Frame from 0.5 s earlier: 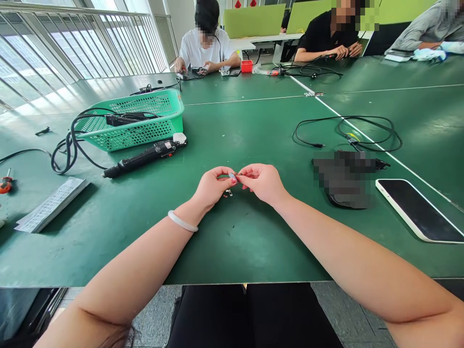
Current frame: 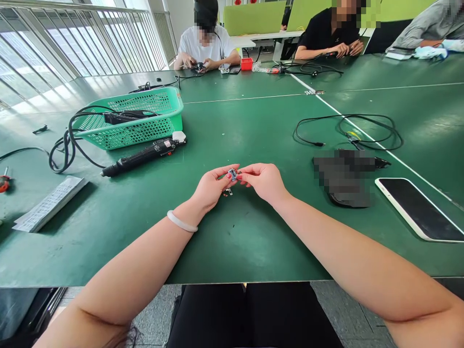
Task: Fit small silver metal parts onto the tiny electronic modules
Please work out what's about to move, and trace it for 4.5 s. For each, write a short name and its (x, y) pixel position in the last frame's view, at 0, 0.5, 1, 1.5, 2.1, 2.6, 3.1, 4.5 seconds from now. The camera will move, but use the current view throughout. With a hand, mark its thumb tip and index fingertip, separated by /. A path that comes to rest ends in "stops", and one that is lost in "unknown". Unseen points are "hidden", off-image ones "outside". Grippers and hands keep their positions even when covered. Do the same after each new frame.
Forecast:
tiny blue-grey electronic module: (233, 174) (235, 174) (236, 176) (233, 177) (231, 176) (231, 176) (224, 172) (231, 178)
left hand: (235, 173)/(239, 167) (234, 176)/(241, 167) (236, 177)/(241, 167) (237, 182)/(240, 165) (233, 179)/(233, 160) (235, 179)/(235, 166) (227, 173)/(230, 165) (232, 178)/(237, 171)
right hand: (236, 175)/(236, 175) (236, 177)/(235, 177) (237, 177)/(237, 178) (235, 180)/(236, 180) (235, 176)/(232, 176) (237, 190)/(231, 189) (242, 189)/(233, 191) (241, 178)/(236, 179)

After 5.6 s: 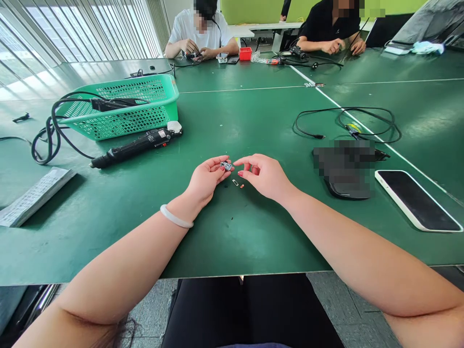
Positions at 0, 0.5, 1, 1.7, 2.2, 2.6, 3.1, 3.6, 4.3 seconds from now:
tiny blue-grey electronic module: (228, 166) (232, 170) (234, 172) (228, 168) (235, 173) (236, 174) (232, 170) (238, 173) (238, 175)
tiny silver metal clip: (242, 186) (242, 186) (242, 186) (241, 185) (238, 172) (247, 185) (260, 202) (246, 175) (239, 173)
left hand: (226, 167)/(229, 158) (232, 171)/(236, 161) (231, 170)/(236, 161) (226, 167)/(230, 161) (233, 170)/(240, 165) (236, 170)/(242, 165) (227, 166)/(234, 163) (237, 172)/(241, 167) (239, 172)/(241, 167)
right hand: (241, 173)/(233, 167) (240, 173)/(228, 167) (241, 171)/(229, 169) (243, 180)/(244, 186) (242, 170)/(236, 174) (242, 169)/(234, 169) (261, 204)/(259, 200) (250, 176)/(245, 175) (244, 172)/(236, 174)

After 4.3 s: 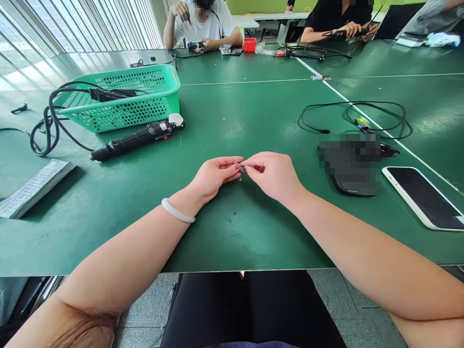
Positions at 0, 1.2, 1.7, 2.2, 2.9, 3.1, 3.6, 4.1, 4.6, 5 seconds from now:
tiny blue-grey electronic module: (241, 169) (237, 167) (240, 167) (242, 166) (241, 166) (240, 164) (240, 168) (241, 168) (242, 171) (234, 161)
left hand: (242, 166)/(245, 161) (234, 162)/(241, 160) (240, 165)/(243, 160) (243, 164)/(245, 159) (242, 162)/(245, 160) (247, 169)/(246, 158) (245, 174)/(244, 166) (246, 175)/(243, 166) (248, 178)/(245, 169) (238, 167)/(235, 159)

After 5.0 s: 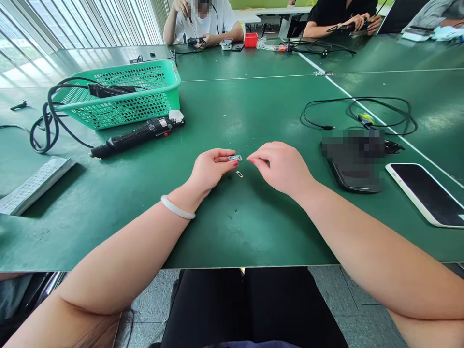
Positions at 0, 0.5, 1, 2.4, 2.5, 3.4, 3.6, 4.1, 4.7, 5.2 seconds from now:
small rectangular silver metal frame: (239, 174) (239, 174) (239, 174) (239, 174) (239, 173) (235, 178) (238, 176) (239, 179) (240, 164) (238, 163)
right hand: (253, 159)/(247, 164) (231, 176)/(230, 181) (243, 155)/(242, 158) (240, 173)/(241, 169) (241, 176)/(241, 174) (241, 175)/(240, 180) (245, 172)/(244, 178) (244, 175)/(244, 178) (244, 163)/(243, 167) (243, 163)/(242, 167)

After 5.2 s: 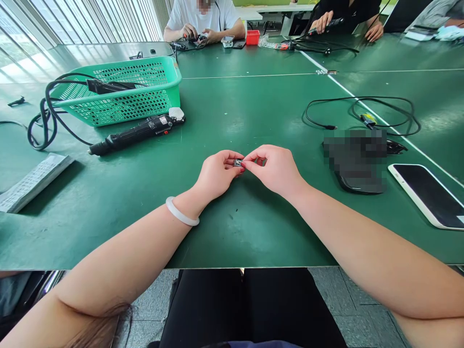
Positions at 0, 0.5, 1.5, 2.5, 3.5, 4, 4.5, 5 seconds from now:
tiny blue-grey electronic module: (238, 162) (239, 160) (240, 158) (242, 153) (137, 203) (104, 199) (233, 150) (211, 146)
small rectangular silver metal frame: (240, 162) (240, 160) (241, 158) (244, 154) (142, 202) (142, 202) hidden hidden
tiny silver metal clip: hidden hidden hidden hidden hidden (131, 208) (237, 181) (237, 181)
left hand: (243, 170)/(244, 160) (244, 166)/(243, 158) (241, 164)/(242, 154) (245, 155)/(246, 147) (132, 202)/(141, 201) (122, 197)/(119, 189) (238, 150)/(238, 146) (216, 141)/(216, 137)
right hand: (245, 162)/(243, 166) (246, 159)/(243, 158) (244, 160)/(240, 157) (245, 160)/(244, 157) (249, 158)/(245, 157) (252, 156)/(247, 158) (250, 165)/(245, 167) (222, 221)/(211, 209)

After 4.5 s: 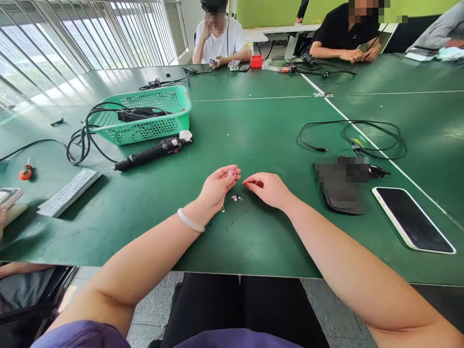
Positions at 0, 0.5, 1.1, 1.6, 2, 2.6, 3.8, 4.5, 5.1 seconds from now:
tiny blue-grey electronic module: (231, 173) (214, 168) (230, 177) (236, 182) (240, 180) (238, 181) (229, 175) (240, 186) (232, 176)
tiny silver metal clip: (235, 198) (235, 198) (255, 199) (247, 180) (244, 179) hidden hidden hidden hidden
left hand: (235, 174)/(236, 169) (218, 165)/(218, 160) (230, 176)/(235, 170) (240, 187)/(243, 177) (243, 186)/(247, 175) (241, 186)/(245, 171) (228, 176)/(232, 168) (243, 186)/(246, 183) (231, 177)/(233, 172)
right hand: (246, 185)/(242, 186) (220, 233)/(212, 222) (253, 195)/(252, 193) (245, 179)/(246, 182) (244, 176)/(242, 179) (242, 180)/(241, 183) (247, 194)/(245, 199) (243, 180)/(237, 184) (244, 193)/(242, 199)

